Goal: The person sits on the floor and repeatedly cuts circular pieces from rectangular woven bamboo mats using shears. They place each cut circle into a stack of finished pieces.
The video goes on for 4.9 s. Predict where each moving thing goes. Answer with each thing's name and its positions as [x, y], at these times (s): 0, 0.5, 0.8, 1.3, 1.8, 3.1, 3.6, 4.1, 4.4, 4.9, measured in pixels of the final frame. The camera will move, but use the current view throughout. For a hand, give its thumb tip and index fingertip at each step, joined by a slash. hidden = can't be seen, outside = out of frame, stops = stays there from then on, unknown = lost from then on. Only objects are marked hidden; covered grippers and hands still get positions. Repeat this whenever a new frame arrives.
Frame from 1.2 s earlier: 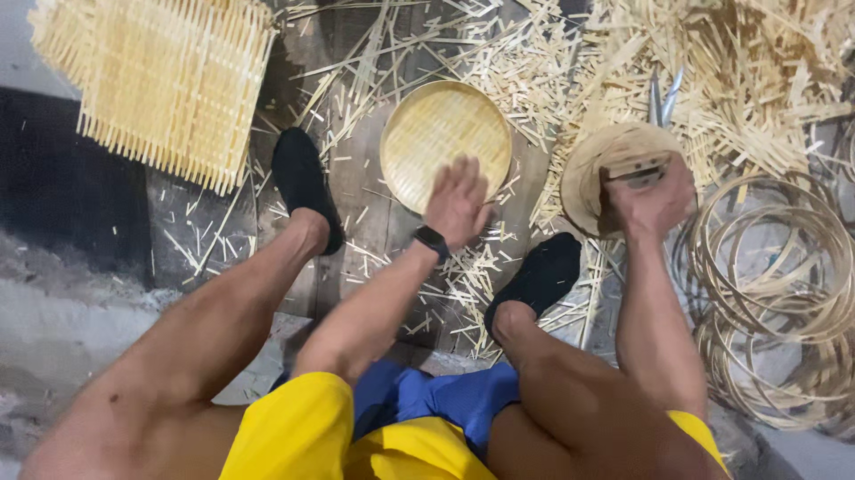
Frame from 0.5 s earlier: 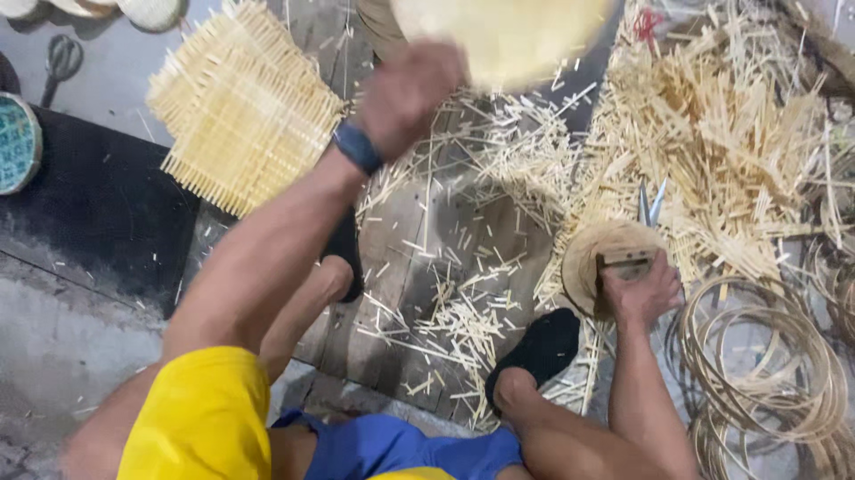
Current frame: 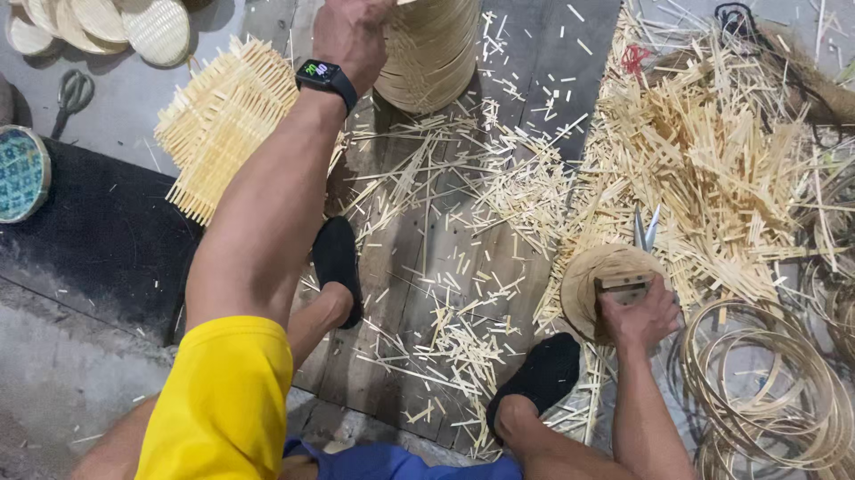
round wooden mold block: [612, 291] [617, 291] [531, 266] [497, 259] [493, 254] hidden hidden hidden hidden hidden
square woven bamboo mat: [243, 147] [243, 147] [243, 147] [243, 147] [242, 175] [501, 260] stops
thin bamboo hoop: hidden hidden hidden hidden hidden [787, 382] [798, 379] [679, 266] [575, 339] [539, 323]
left hand: [368, 23]/[388, 12] [400, 56]/[400, 19] [489, 239]/[488, 231] [326, 204]/[304, 176] [218, 152]/[213, 126] [436, 252]/[417, 233] [393, 223]/[372, 209] [549, 284]/[544, 271] [504, 250]/[520, 207] [443, 216]/[466, 257]
right hand: [602, 299]/[657, 276] [612, 292]/[663, 273] [603, 287]/[574, 261] [560, 284]/[546, 291] [573, 288]/[559, 289] [600, 296]/[621, 290] [762, 414]/[772, 417] [690, 357]/[683, 353] [721, 293]/[692, 321] [675, 265]/[623, 278]

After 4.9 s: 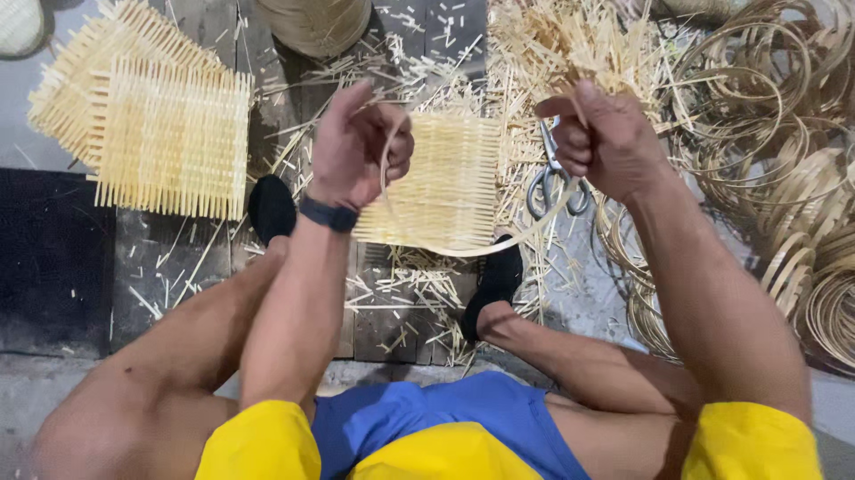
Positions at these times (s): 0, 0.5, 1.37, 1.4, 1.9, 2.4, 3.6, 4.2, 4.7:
square woven bamboo mat: [430, 180] [430, 180] [430, 180] [430, 180] [430, 180] [430, 180] [437, 162] stops
thin bamboo hoop: [481, 163] [466, 165] [427, 154] [427, 156] [427, 170] [435, 172] [441, 176] stops
left hand: [366, 85]/[399, 127] [384, 85]/[368, 116] [358, 129]/[356, 131] [365, 136]/[358, 136] [372, 173]/[364, 168] [380, 177]/[371, 166] [427, 125]/[427, 114] [433, 115]/[432, 112] [438, 107]/[436, 109]
right hand: [581, 78]/[541, 117] [556, 92]/[569, 138] [494, 148]/[501, 142] [492, 150]/[498, 146] [482, 171]/[488, 163] [488, 167]/[497, 162] [400, 238]/[403, 189] [405, 227]/[407, 191] [455, 107]/[460, 91]

